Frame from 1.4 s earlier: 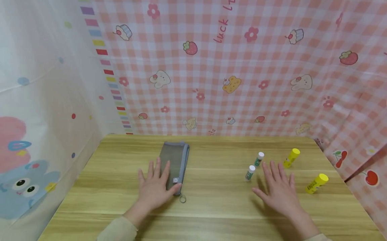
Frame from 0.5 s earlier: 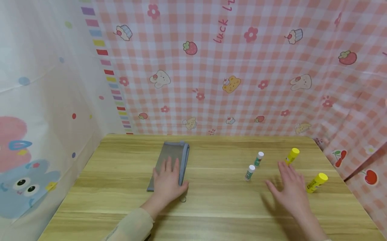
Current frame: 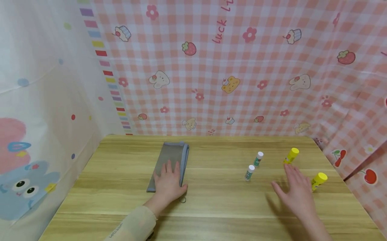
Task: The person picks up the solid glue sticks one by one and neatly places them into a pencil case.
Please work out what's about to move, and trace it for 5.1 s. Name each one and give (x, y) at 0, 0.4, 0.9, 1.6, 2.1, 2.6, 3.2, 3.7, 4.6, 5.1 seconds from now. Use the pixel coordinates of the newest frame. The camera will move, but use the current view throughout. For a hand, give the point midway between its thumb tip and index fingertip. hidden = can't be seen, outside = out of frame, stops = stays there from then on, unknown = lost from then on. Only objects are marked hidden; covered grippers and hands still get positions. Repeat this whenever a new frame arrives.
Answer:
yellow glue stick: (317, 182) (317, 182) (317, 182) (317, 182) (317, 182) (317, 182) (317, 182) (313, 181) (284, 173) (263, 171)
right hand: (274, 171) (279, 171) (285, 169) (304, 167) (314, 169) (314, 172) (313, 175) (311, 174) (281, 166) (261, 164)

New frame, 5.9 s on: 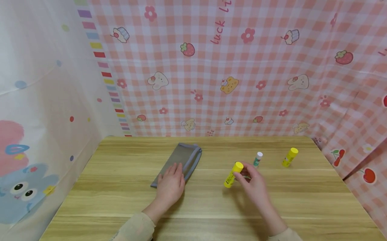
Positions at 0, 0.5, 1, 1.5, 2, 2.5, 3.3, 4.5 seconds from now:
yellow glue stick: (233, 175) (226, 176) (218, 176) (210, 174) (204, 173) (200, 168) (195, 167) (185, 161)
right hand: (233, 167) (225, 168) (218, 167) (210, 166) (205, 164) (202, 160) (198, 159) (197, 159)

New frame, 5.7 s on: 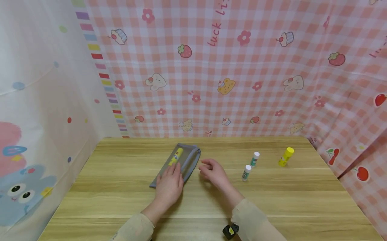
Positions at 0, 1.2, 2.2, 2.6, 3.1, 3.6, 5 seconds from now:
right hand: (199, 162) (213, 159) (237, 150) (248, 149) (260, 150) (268, 152) (293, 154)

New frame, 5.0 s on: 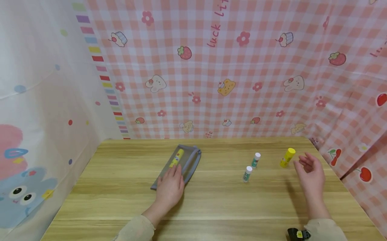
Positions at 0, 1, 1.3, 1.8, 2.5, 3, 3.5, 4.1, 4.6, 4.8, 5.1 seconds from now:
yellow glue stick: (288, 157) (288, 157) (288, 157) (288, 158) (288, 158) (289, 160) (290, 157) (284, 154) (272, 150) (266, 149) (258, 149)
right hand: (294, 155) (292, 152) (290, 151) (286, 151) (285, 151) (287, 153) (287, 151) (281, 146) (269, 143) (262, 142) (255, 141)

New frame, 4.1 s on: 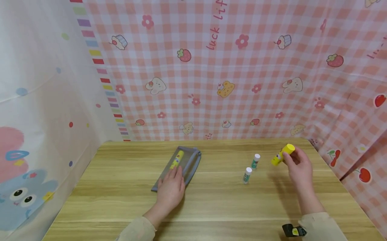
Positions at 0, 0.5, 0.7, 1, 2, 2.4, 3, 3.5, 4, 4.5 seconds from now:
yellow glue stick: (283, 155) (271, 151) (264, 150) (256, 150) (225, 156) (217, 160) (209, 164) (203, 167) (200, 168) (197, 169)
right hand: (280, 147) (268, 144) (261, 143) (254, 143) (223, 149) (216, 152) (208, 157) (204, 159) (201, 160) (198, 161)

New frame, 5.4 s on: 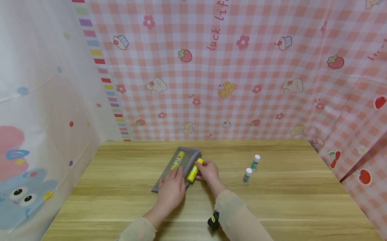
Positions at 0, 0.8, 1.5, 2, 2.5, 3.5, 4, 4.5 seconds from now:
yellow glue stick: (195, 170) (182, 163) stops
right hand: (196, 162) (197, 162) (203, 163) (209, 163) (217, 161) (248, 160) (255, 164) (253, 167)

